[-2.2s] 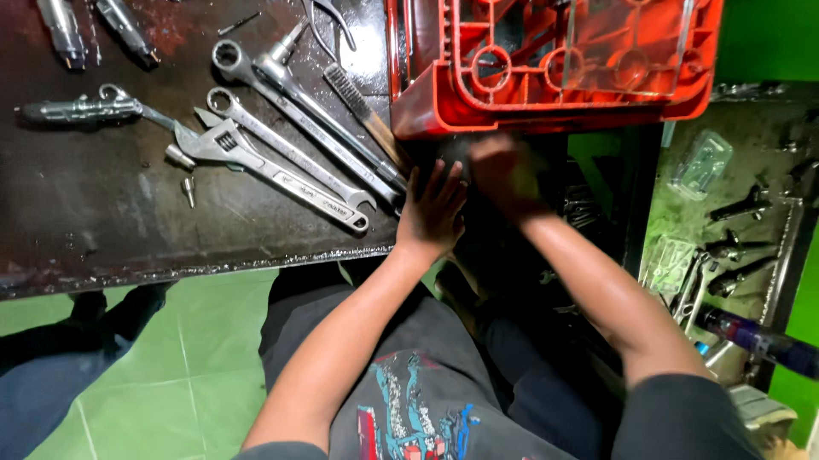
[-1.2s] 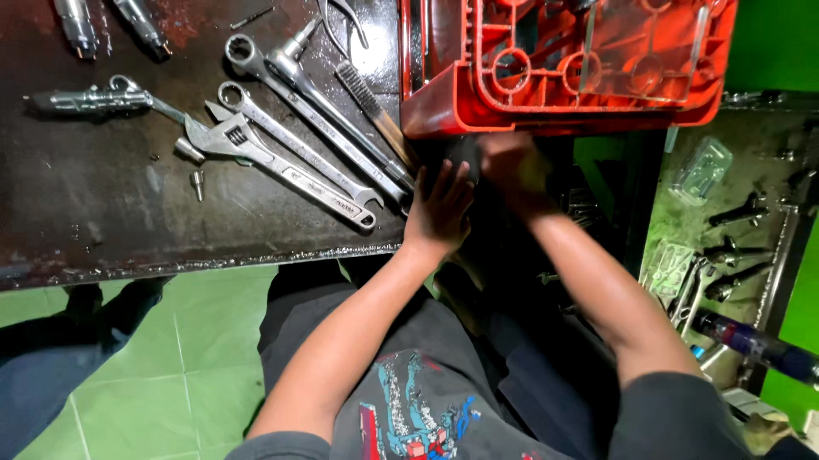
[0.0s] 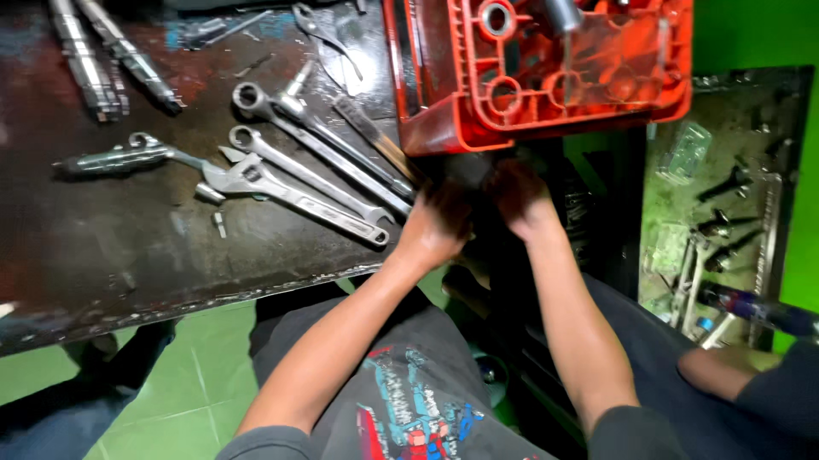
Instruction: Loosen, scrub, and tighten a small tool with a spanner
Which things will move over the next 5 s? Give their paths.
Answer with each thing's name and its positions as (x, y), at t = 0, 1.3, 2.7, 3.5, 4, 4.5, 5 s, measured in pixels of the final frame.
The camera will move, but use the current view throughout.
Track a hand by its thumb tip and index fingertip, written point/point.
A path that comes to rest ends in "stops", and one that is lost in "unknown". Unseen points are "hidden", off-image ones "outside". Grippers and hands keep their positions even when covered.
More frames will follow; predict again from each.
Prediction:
steel fuel injector body: (113, 161) (83, 172) (2, 230) (43, 236) (89, 235) (98, 246) (98, 257)
left hand: (473, 228)/(466, 208) (90, 188)/(86, 177) outside/(31, 226) (53, 252)/(70, 221) (105, 251)/(93, 215) (111, 259)/(106, 228) (118, 266)/(110, 235)
right hand: (505, 170)/(494, 168) (209, 197)/(196, 186) (138, 222)/(147, 211) (150, 232)/(152, 220) (131, 239)/(108, 179) (110, 259)/(86, 219) (121, 273)/(123, 257)

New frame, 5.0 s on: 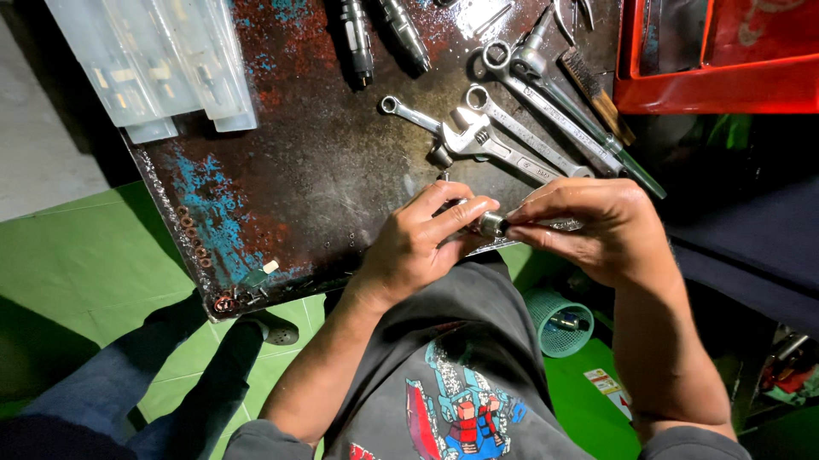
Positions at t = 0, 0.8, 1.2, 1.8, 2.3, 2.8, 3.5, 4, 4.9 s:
steel fuel injector body: (484, 222) (487, 220) (490, 225) (489, 229) (484, 233) (423, 231) (424, 255) (425, 258) (428, 251)
small steel injector nozzle: (444, 176) (444, 176) (444, 176) (444, 176) (444, 176) (444, 176) (460, 248) (459, 242) (472, 234)
left hand: (483, 230)/(495, 202) (498, 232)/(500, 201) (500, 230)/(501, 206) (496, 232)/(499, 210) (492, 234)/(495, 212) (440, 238)/(437, 212) (444, 266)/(448, 232) (453, 263)/(452, 234) (443, 253)/(450, 225)
right hand: (511, 237)/(515, 223) (506, 234)/(505, 237) (509, 233)/(513, 239) (504, 239)/(516, 233) (496, 239)/(509, 237) (455, 196)/(458, 177) (462, 259)/(462, 234) (469, 249)/(460, 229) (458, 246)/(464, 223)

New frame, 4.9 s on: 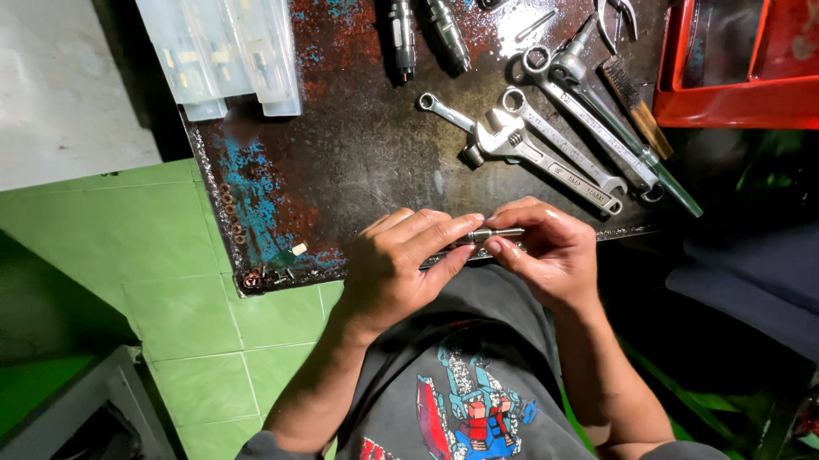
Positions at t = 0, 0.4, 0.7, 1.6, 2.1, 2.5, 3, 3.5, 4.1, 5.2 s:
steel fuel injector body: (458, 243) (420, 226) (403, 217) (473, 203) (461, 197) (472, 207) (478, 208) (485, 217) (486, 213) (483, 207)
small steel injector nozzle: (502, 233) (449, 217) (433, 202) hidden hidden hidden hidden hidden hidden hidden
steel nozzle cap nut: (472, 157) (472, 157) (472, 177) (508, 192) (505, 177) (511, 199) (520, 200) stops
left hand: (473, 246)/(482, 219) (432, 232)/(437, 214) (415, 221)/(417, 205) (495, 223)/(492, 170) (484, 214)/(484, 178) (494, 221)/(497, 185) (507, 227)/(509, 186) (513, 240)/(513, 191) (515, 227)/(521, 189) (518, 220)/(521, 181)
right hand: (486, 244)/(494, 221) (483, 185)/(485, 173) (466, 182)/(462, 162) (521, 202)/(514, 185) (496, 200)/(527, 181) (515, 215)/(515, 197) (533, 206)/(553, 195) (534, 208)/(565, 205) (540, 207)/(553, 198) (531, 207)/(539, 191)

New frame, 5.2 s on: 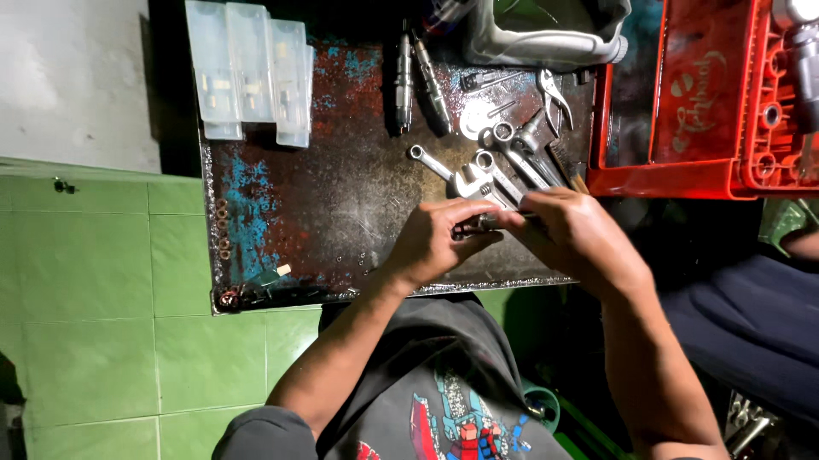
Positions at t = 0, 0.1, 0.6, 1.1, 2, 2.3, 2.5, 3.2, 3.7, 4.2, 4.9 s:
steel fuel injector body: (473, 226) (476, 227) (473, 226) (475, 230) (438, 195) (426, 198) (420, 210) (377, 224) stops
silver adjustable wrench: (493, 201) (493, 201) (493, 201) (493, 201) (493, 201) (503, 209) (498, 210) (457, 241) (421, 224) (435, 228) (442, 227)
small combination spanner: (439, 169) (439, 169) (439, 169) (439, 169) (439, 169) (439, 169) (439, 169) (439, 169) (439, 169) (445, 192) (396, 270)
left hand: (501, 237)/(504, 207) (497, 237)/(500, 209) (495, 237)/(498, 208) (494, 239)/(499, 218) (455, 166)/(459, 200) (452, 212)/(436, 194) (446, 223)/(434, 199) (392, 241)/(369, 207) (377, 215)/(374, 213) (380, 204)/(374, 209) (376, 200)/(371, 207)
right hand: (510, 230)/(516, 218) (510, 229)/(519, 218) (508, 225)/(515, 223) (500, 220)/(516, 228) (446, 205)/(451, 228) (502, 227)/(504, 198) (496, 229)/(496, 214) (415, 246)/(418, 227) (431, 215)/(433, 195) (461, 214)/(454, 199) (424, 275)/(422, 274)

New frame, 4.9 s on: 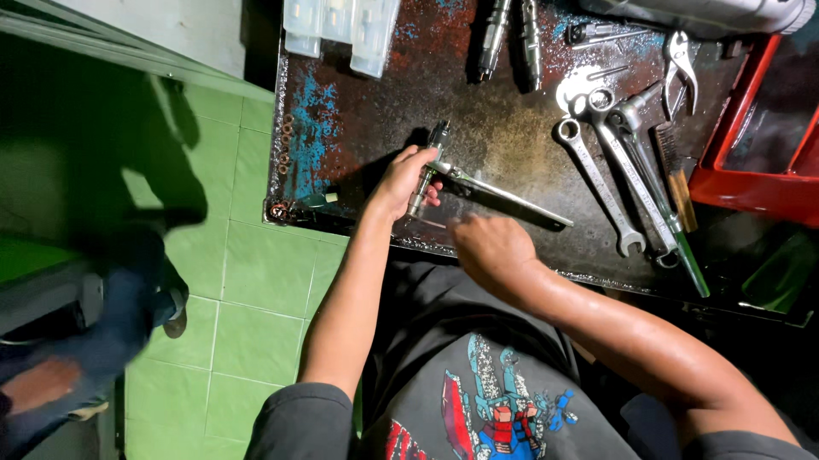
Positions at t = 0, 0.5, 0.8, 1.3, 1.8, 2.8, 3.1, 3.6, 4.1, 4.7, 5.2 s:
steel fuel injector body: (429, 169) (432, 145) (431, 160) (424, 178) (428, 172) (401, 170) (393, 136) (382, 130) (381, 132) (416, 158) (484, 132)
silver adjustable wrench: (499, 193) (504, 190) (504, 197) (504, 199) (506, 194) (485, 182) (481, 170) (475, 160) (473, 162) (504, 165) (576, 180)
small combination spanner: (438, 225) (441, 217) (445, 236) (451, 235) (464, 233) (438, 226) (437, 221) (428, 214) (424, 215) (453, 215) (487, 215)
large combination spanner: (599, 187) (599, 187) (599, 187) (599, 187) (594, 183) (549, 249) (540, 244) (535, 219) (531, 212) (552, 234) (590, 248)
left hand: (437, 148)/(431, 156) (438, 134)/(433, 150) (436, 143)/(424, 153) (440, 142)/(428, 158) (443, 147)/(414, 148) (417, 130)/(409, 153) (412, 115)/(399, 134) (401, 112)/(391, 143) (394, 111)/(387, 142) (440, 125)/(406, 135) (513, 126)/(493, 134)
right hand: (465, 236)/(463, 236) (456, 228)/(479, 233) (460, 245)/(476, 244) (472, 237)/(480, 239) (599, 199)/(603, 182) (587, 285)/(627, 271) (571, 274)/(609, 261) (571, 241)/(596, 230) (557, 226)/(575, 217) (574, 253)/(579, 236) (504, 227)/(500, 214)

